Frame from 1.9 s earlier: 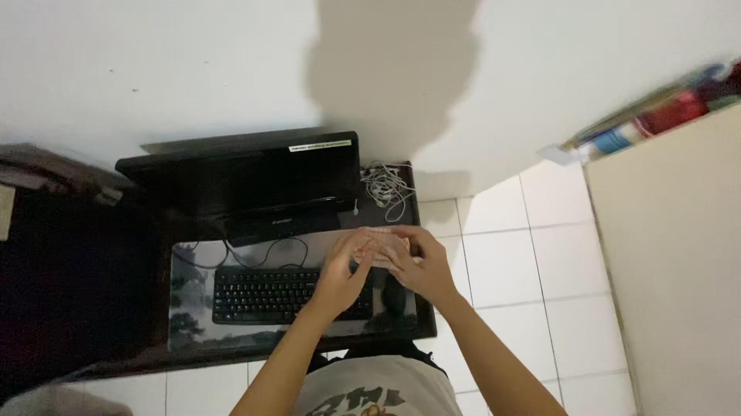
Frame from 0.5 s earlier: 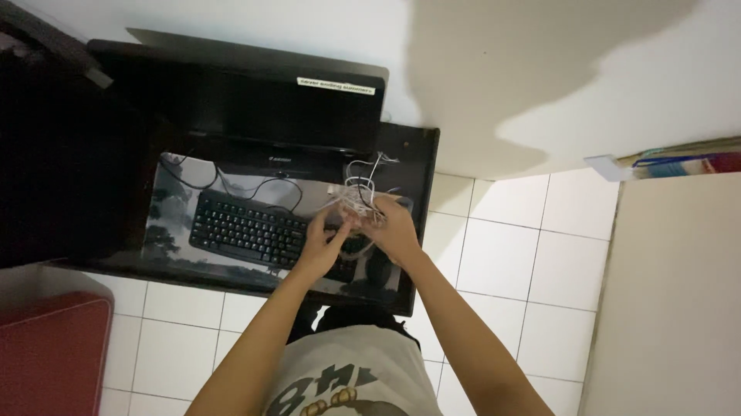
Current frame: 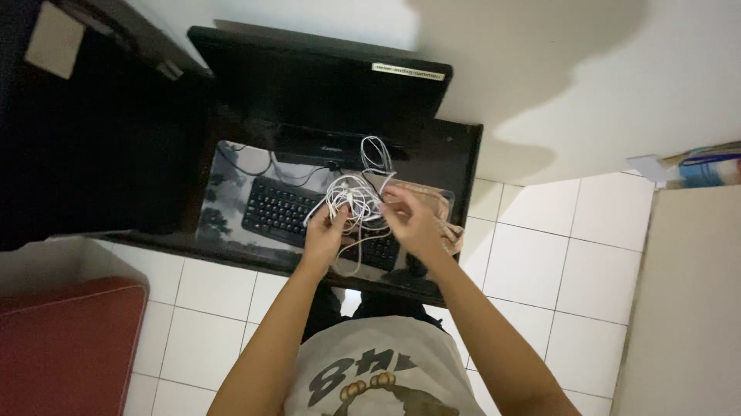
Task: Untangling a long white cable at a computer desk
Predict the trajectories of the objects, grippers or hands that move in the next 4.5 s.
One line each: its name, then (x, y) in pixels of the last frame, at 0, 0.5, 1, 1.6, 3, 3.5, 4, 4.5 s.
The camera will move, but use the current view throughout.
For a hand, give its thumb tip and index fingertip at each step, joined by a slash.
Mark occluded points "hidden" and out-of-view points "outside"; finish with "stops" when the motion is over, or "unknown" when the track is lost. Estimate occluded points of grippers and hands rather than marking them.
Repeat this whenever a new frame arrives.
long lavender-white cable: (350, 200) (321, 212) (315, 216) stops
white wired earphones: (362, 208) (335, 209) (329, 218) stops
thin black USB cable: (373, 188) (350, 201) (312, 208) (228, 226) (220, 253) (225, 249) (237, 255) (245, 250)
left hand: (346, 209)/(347, 208) (326, 232)/(311, 205) (279, 204)/(280, 207) (179, 231)/(199, 238) (134, 239)/(139, 219) (153, 237)/(156, 262) (158, 236)/(151, 268) (227, 244)/(214, 233)
right hand: (383, 209)/(386, 189) (364, 222)/(362, 213) (383, 221)/(374, 215) (325, 258)/(319, 248) (289, 256)/(280, 258) (310, 230)/(294, 228) (318, 227)/(315, 239) (326, 229)/(300, 226)

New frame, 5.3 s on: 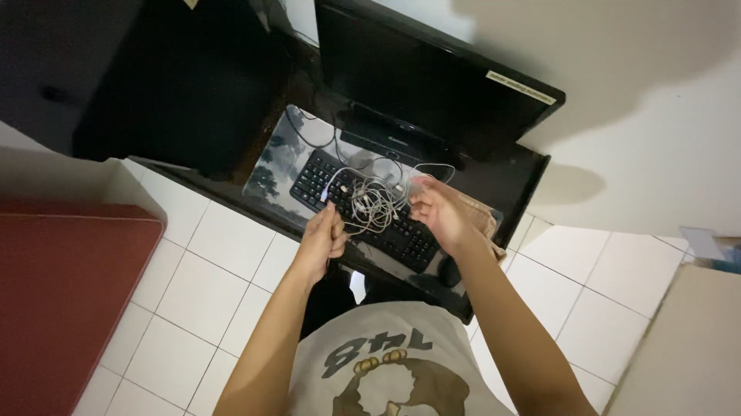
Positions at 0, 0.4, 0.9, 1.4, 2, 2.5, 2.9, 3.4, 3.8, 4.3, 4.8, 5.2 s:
long lavender-white cable: (368, 200) (366, 202) (373, 207) (400, 181) (380, 163) (380, 163) (380, 163) (380, 163) (335, 178) (342, 182) hidden hidden
white wired earphones: (379, 206) (375, 206) (385, 216) (412, 188) stops
thin black USB cable: (340, 233) (322, 260) (314, 245) (348, 222) (369, 214) (374, 204) (365, 218) (333, 221) (316, 225) (324, 220) (355, 196) (346, 192)
left hand: (332, 202)/(333, 224) (321, 227)/(333, 227) (314, 232)/(325, 226) (343, 209)/(354, 207) (374, 214)/(382, 222) (372, 212)/(382, 225) (373, 227)/(384, 214) (313, 206)/(333, 213) (293, 212)/(314, 220) (305, 208)/(314, 210) (350, 193)/(361, 184) (346, 191)/(356, 198)
right hand: (423, 185)/(416, 179) (387, 209)/(378, 204) (397, 214)/(395, 211) (436, 182)/(433, 176) (383, 198)/(362, 201) (385, 194)/(420, 159) (371, 205)/(364, 188) (394, 173)/(387, 158) (370, 199)/(347, 181) (377, 189)/(374, 185) (391, 203)/(379, 193) (367, 226)/(372, 216)

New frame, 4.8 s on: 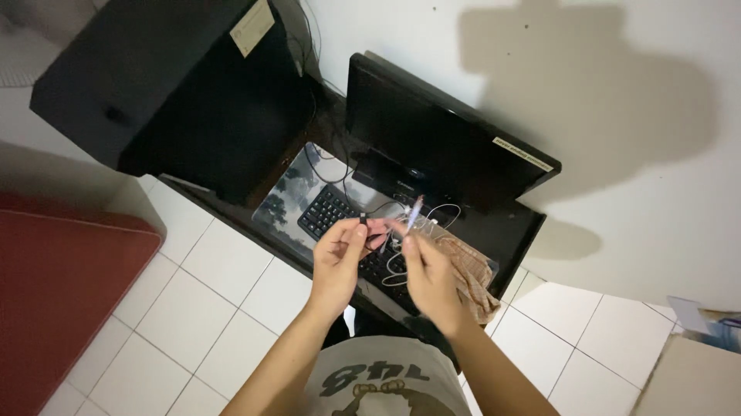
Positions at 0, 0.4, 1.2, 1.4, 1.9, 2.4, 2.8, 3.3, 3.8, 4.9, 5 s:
long lavender-white cable: hidden hidden (368, 335) (371, 354) (435, 335) (436, 274) (497, 287) (472, 283) (435, 275) (496, 322) (499, 320)
white wired earphones: (426, 231) (426, 231) (445, 263) (436, 278) (461, 273) (465, 284) stops
thin black USB cable: (368, 231) (362, 227) (279, 236) (292, 231) (348, 258) (296, 236) (304, 235) (314, 234) (324, 216) (383, 243) (386, 241)
left hand: (364, 228)/(375, 221) (362, 225)/(371, 233) (253, 201)/(256, 203) (281, 214)/(288, 219) (339, 224)/(349, 235) (258, 201)/(268, 208) (339, 222)/(345, 226) (301, 207)/(312, 210) (319, 202)/(325, 208) (396, 246)/(395, 250) (393, 251)/(387, 252)
right hand: (401, 241)/(390, 231) (378, 260)/(383, 251) (448, 223)/(445, 245) (443, 232)/(436, 238) (396, 244)/(395, 245) (458, 232)/(462, 244) (415, 242)/(411, 243) (460, 255)/(461, 259) (483, 244)/(491, 222) (402, 240)/(404, 237) (412, 239)/(412, 237)

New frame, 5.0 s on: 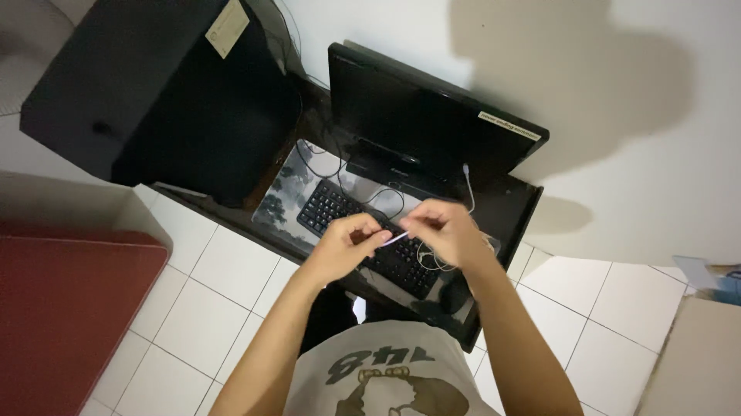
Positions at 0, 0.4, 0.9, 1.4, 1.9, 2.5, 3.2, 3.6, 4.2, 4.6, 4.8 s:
long lavender-white cable: (397, 238) (423, 211) (380, 234) (336, 259) (354, 249) (369, 246) (362, 198) (329, 222) (394, 172) (373, 215) (382, 190)
thin black USB cable: (380, 229) (349, 207) (348, 207) (321, 223) (336, 210) (358, 218) (344, 239) (284, 235) (357, 242) (343, 206) (338, 210)
left hand: (387, 238)/(382, 240) (317, 206)/(310, 226) (323, 177)/(339, 197) (249, 166)/(265, 180) (303, 191)/(330, 187) (370, 208)/(370, 228) (322, 191)/(328, 218) (227, 181)/(240, 200) (343, 205)/(357, 222) (360, 212)/(360, 209) (357, 219)/(358, 222)
right hand: (404, 224)/(404, 222) (486, 183)/(482, 187) (400, 219)/(387, 207) (370, 252)/(363, 254) (363, 234)/(368, 253) (388, 227)/(377, 193) (374, 234)/(366, 214) (410, 251)/(420, 274) (392, 236)/(379, 235) (403, 243)/(390, 241) (408, 235)/(428, 187)

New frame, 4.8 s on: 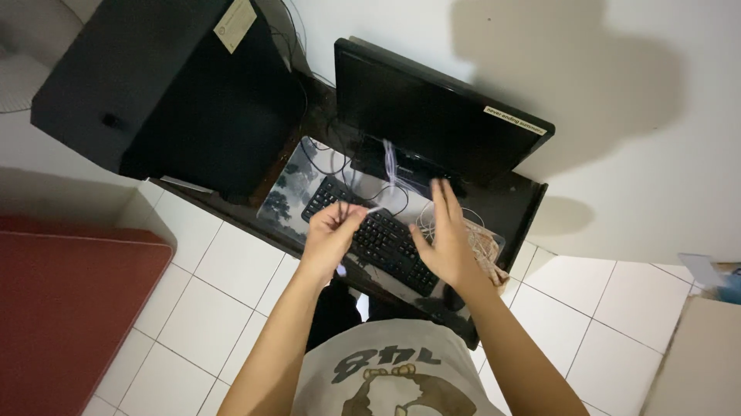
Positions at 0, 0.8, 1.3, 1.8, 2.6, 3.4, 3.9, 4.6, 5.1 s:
long lavender-white cable: (388, 183) (371, 233) (357, 210) (345, 216) (288, 218) (374, 253) (343, 285) (367, 277) (346, 228)
thin black USB cable: (344, 202) (362, 236) (349, 189) hidden hidden hidden hidden hidden hidden
left hand: (363, 211)/(364, 215) (371, 238)/(385, 248) (353, 215)/(371, 232) (341, 207)/(364, 229) (269, 190)/(288, 220) (367, 242)/(367, 270) (379, 256)/(372, 284) (382, 268)/(393, 271) (349, 228)/(350, 247)
right hand: (414, 228)/(434, 180) (377, 223)/(382, 226) (371, 214)/(360, 194) (346, 235)/(362, 206) (377, 267)/(378, 274) (365, 260)/(363, 237) (360, 276)/(372, 261) (377, 244)/(397, 241) (399, 217)/(402, 218)

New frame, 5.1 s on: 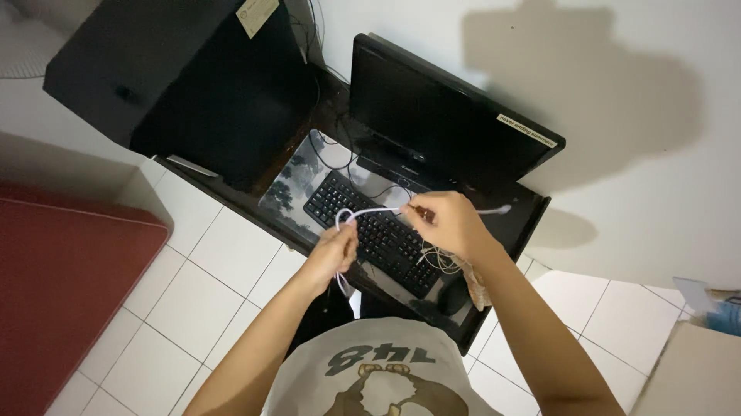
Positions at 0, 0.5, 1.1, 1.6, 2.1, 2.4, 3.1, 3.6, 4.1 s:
long lavender-white cable: (351, 222) (359, 215) (336, 210) (343, 203) (366, 214) (369, 213) (361, 215) (352, 209) (313, 199)
white wired earphones: (442, 254) (442, 254) (442, 254) (442, 254) (430, 238) (415, 224) (406, 224) (421, 221) (413, 228)
left hand: (354, 222)/(353, 241) (370, 218)/(381, 213) (328, 182)/(344, 204) (350, 201)/(351, 223) (384, 224)/(372, 235) (401, 228)/(389, 224) (389, 239)/(381, 221) (371, 222)/(363, 230) (334, 206)/(326, 217)
right hand: (405, 215)/(409, 216) (372, 221)/(370, 217) (360, 239)/(361, 261) (416, 231)/(413, 227) (430, 248)/(430, 238) (405, 237)/(401, 225) (426, 219)/(414, 209) (536, 205)/(514, 192) (546, 199)/(535, 193)

